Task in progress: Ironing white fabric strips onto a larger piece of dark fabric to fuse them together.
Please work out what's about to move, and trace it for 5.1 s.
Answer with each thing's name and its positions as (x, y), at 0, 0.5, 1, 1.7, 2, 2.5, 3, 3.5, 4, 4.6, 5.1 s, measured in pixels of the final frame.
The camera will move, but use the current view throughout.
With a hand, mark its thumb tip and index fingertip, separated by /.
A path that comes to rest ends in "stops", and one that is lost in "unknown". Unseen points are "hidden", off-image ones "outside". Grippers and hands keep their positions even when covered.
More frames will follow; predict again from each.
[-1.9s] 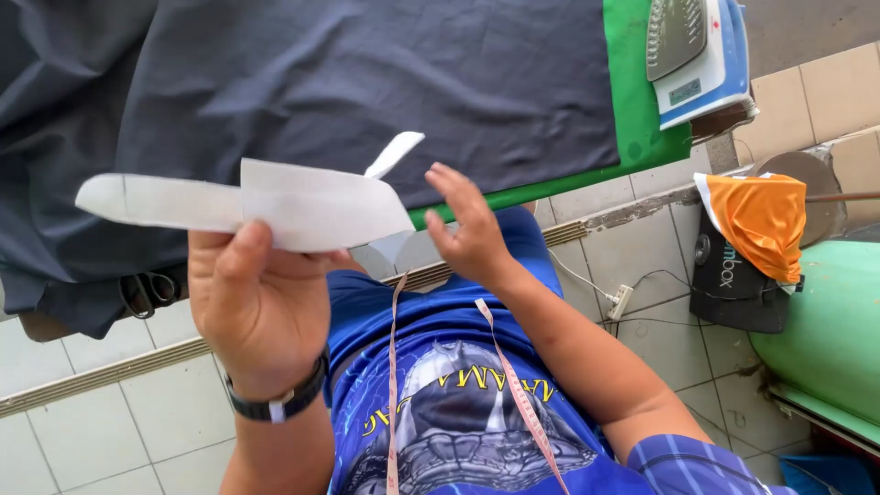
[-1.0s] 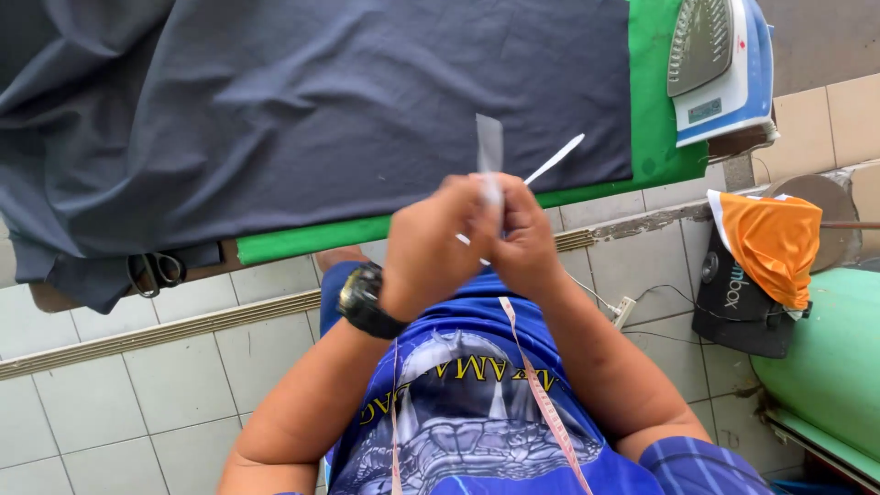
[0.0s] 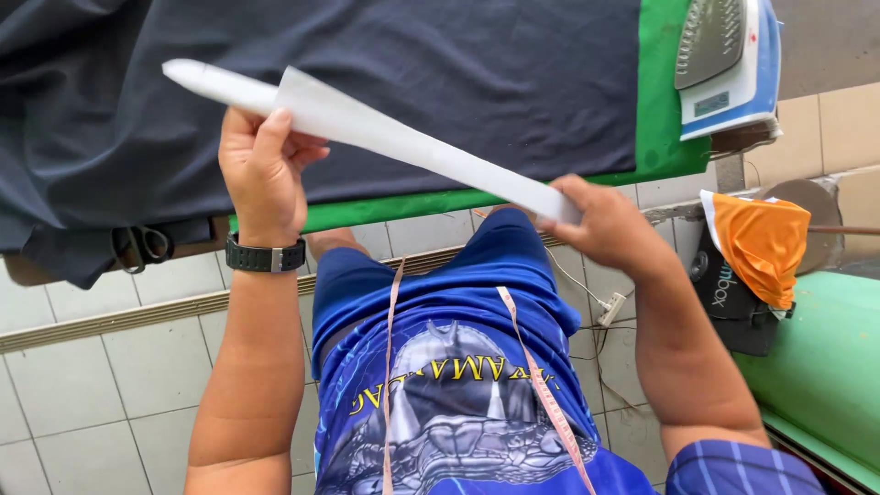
narrow white strip with rounded ends: (378, 136) (409, 97) (412, 88) (412, 88) (416, 95) (459, 142) (468, 162) stops
wide white strip with flared ends: (440, 157) (451, 89) (434, 191) (417, 34) (413, 17) stops
left hand: (282, 113)/(280, 113) (305, 141)/(290, 139) (363, 139)/(379, 133) (301, 53)/(303, 60) (288, 122)/(260, 106) (302, 151)/(306, 145) (333, 170)/(336, 162) (338, 172)/(335, 161) (334, 177)/(316, 156) (504, 221)/(495, 166) (511, 215)/(496, 158)
right hand: (544, 227)/(548, 198) (537, 96)/(549, 70) (483, 256)/(498, 225) (587, 6)/outside (565, 77)/(575, 61) (615, 117)/(616, 115) (621, 145)/(617, 146) (618, 141)/(620, 143) (615, 144)/(619, 143) (612, 146)/(616, 145) (654, 120)/(651, 129)

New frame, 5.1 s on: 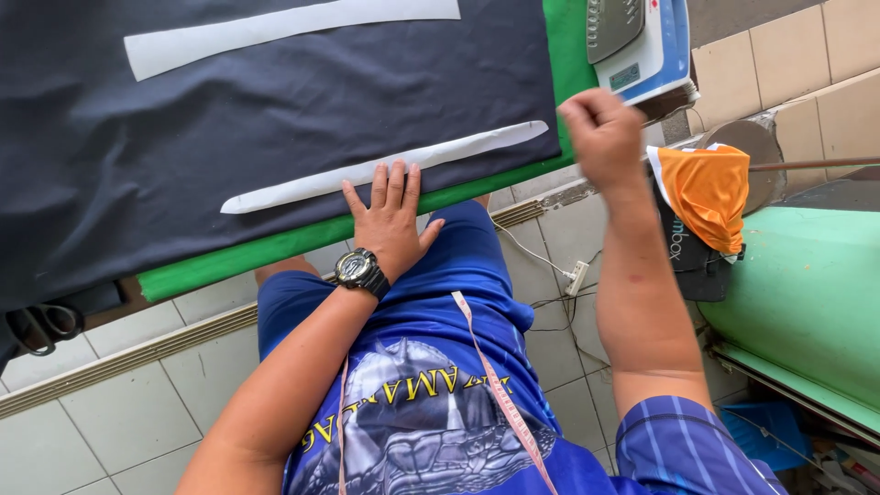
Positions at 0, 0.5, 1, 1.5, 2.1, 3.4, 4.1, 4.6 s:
blue and white clothes iron: (637, 39) (636, 40) (644, 49) (553, 131) (555, 135) (479, 152) (382, 167) (492, 151)
left hand: (443, 222)/(415, 166) (441, 219)/(414, 163) (440, 217)/(413, 164) (442, 215)/(414, 169) (439, 225)/(412, 165) (348, 213)/(304, 174) (265, 202)/(198, 177) (256, 201)/(186, 181)
right hand: (567, 105)/(566, 114) (670, 2)/(666, 13) (666, 12)/(676, 12) (538, 133)/(576, 110) (538, 140)/(576, 114) (456, 172)/(482, 138) (331, 201)/(350, 163) (466, 171)/(477, 127)

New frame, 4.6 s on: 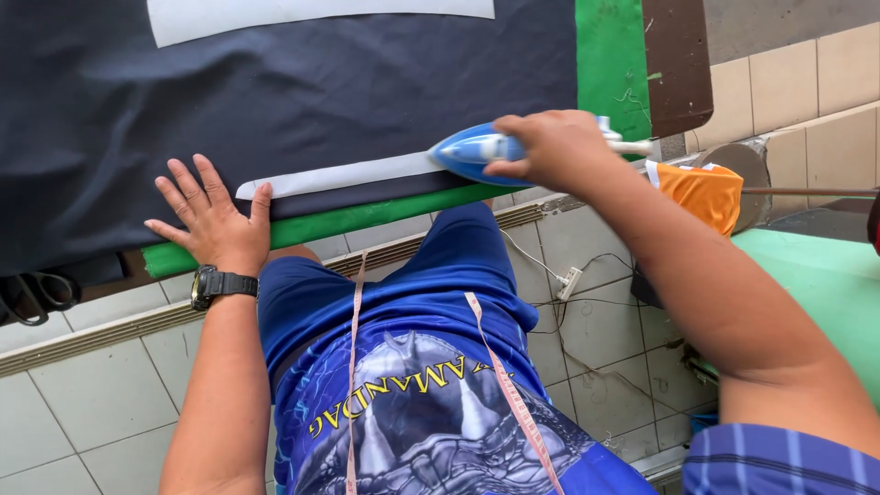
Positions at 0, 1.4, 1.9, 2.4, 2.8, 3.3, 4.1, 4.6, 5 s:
blue and white clothes iron: (512, 154) (328, 180) (299, 175) (312, 178) (314, 181) (302, 182) (372, 176) (487, 163) (552, 150)
left hand: (267, 184)/(195, 156) (220, 192)/(163, 169) (216, 196)/(168, 171) (209, 203)/(162, 178) (213, 204)/(166, 179) (201, 206)/(162, 182) (318, 212)/(276, 172) (341, 210)/(294, 171) (325, 214)/(277, 177)
right hand: (485, 172)/(498, 129) (286, 207)/(298, 168) (241, 206)/(257, 170) (241, 207)/(256, 179) (242, 208)/(257, 180) (233, 210)/(249, 182) (320, 199)/(337, 161) (452, 174)/(461, 135) (520, 161)/(535, 115)

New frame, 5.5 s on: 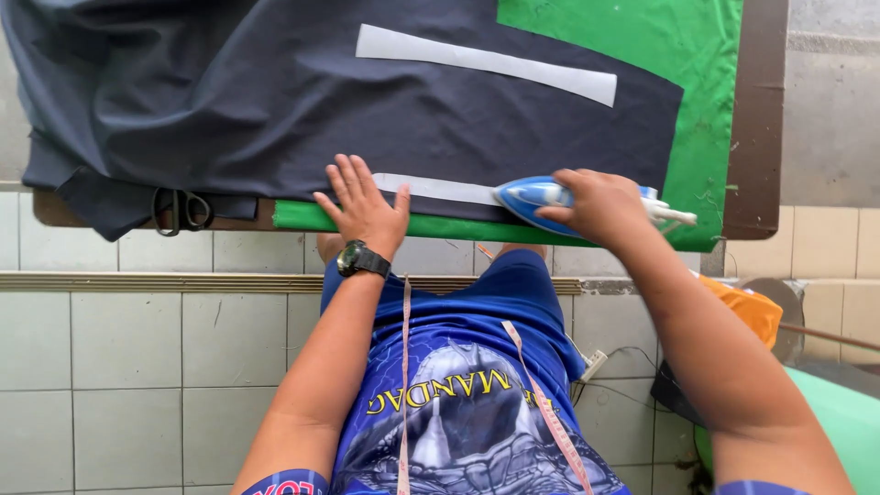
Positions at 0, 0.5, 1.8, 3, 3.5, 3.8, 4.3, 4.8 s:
blue and white clothes iron: (577, 206) (517, 196) (590, 203) (684, 228) (598, 212) (546, 206) (479, 196) (443, 192)
left hand: (406, 189)/(355, 159) (388, 181)/(335, 151) (375, 174)/(320, 150) (376, 175)/(320, 151) (378, 175)/(319, 150) (376, 176)/(320, 151) (366, 176)/(310, 149) (347, 170)/(294, 146)
right hand: (541, 209)/(555, 179) (468, 204)/(492, 179) (551, 205)/(575, 183) (661, 221)/(683, 201) (556, 212)/(582, 191) (502, 209)/(524, 189) (431, 201)/(452, 180) (395, 194)/(419, 171)

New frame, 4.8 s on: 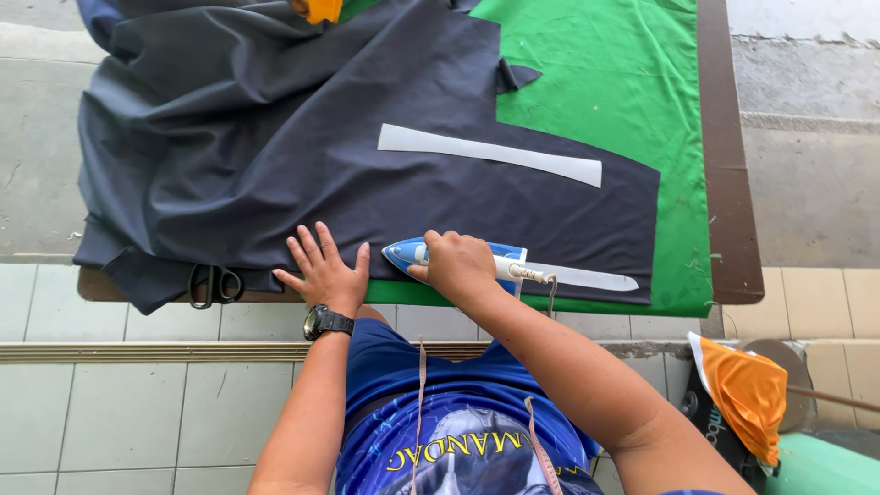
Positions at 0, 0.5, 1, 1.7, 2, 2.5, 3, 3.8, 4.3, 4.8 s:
blue and white clothes iron: (457, 265) (436, 261) (483, 276) (502, 274) (453, 268) (438, 260) (560, 275) (675, 297) (678, 297) (661, 305)
left hand: (366, 246)/(319, 225) (355, 248)/(319, 226) (354, 248)/(319, 227) (351, 248)/(318, 227) (350, 251)/(320, 229) (346, 253)/(318, 228) (471, 290)/(461, 248) (485, 299)/(470, 258) (453, 283)/(427, 246) (432, 259)/(391, 228)
right hand: (413, 268)/(434, 247) (386, 262)/(410, 244) (442, 275)/(463, 255) (464, 279)/(486, 255) (409, 273)/(434, 252) (385, 263)/(408, 245) (519, 275)/(544, 256) (653, 283)/(678, 269) (661, 271)/(690, 264) (653, 265)/(686, 272)

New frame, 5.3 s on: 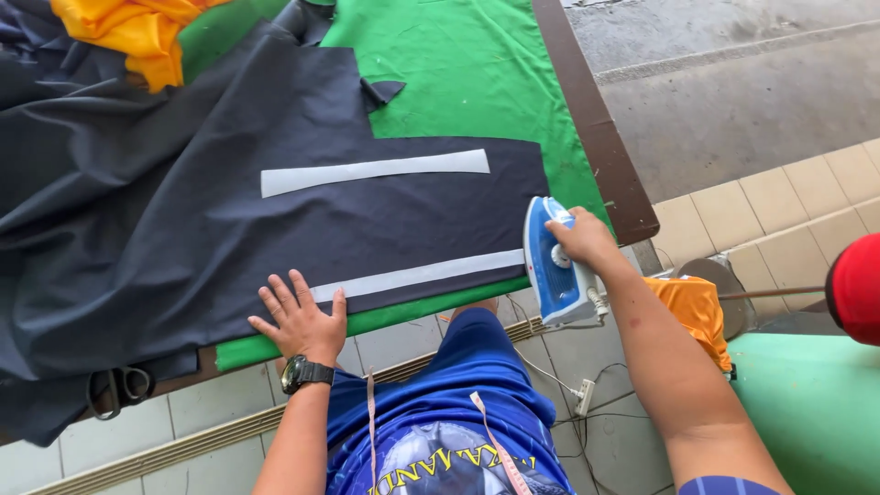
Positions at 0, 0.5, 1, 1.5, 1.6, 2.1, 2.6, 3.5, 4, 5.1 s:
blue and white clothes iron: (560, 261) (565, 281) (568, 271) (586, 307) (589, 309) (589, 301) (526, 266) (484, 266) (419, 279) (530, 269)
left hand: (339, 293)/(293, 273) (338, 295)/(293, 274) (336, 293)/(292, 272) (338, 296)/(295, 276) (350, 302)/(307, 276) (421, 322)/(395, 280) (402, 320)/(372, 285) (281, 301)/(223, 295) (270, 303)/(215, 299) (269, 305)/(215, 298)
right hand: (550, 225)/(571, 216) (556, 245)/(575, 235) (564, 238)/(582, 229) (580, 278)/(597, 265) (581, 280)/(597, 268) (579, 274)/(590, 256) (502, 245)/(513, 226) (457, 279)/(452, 251) (383, 293)/(382, 262) (505, 274)/(506, 248)

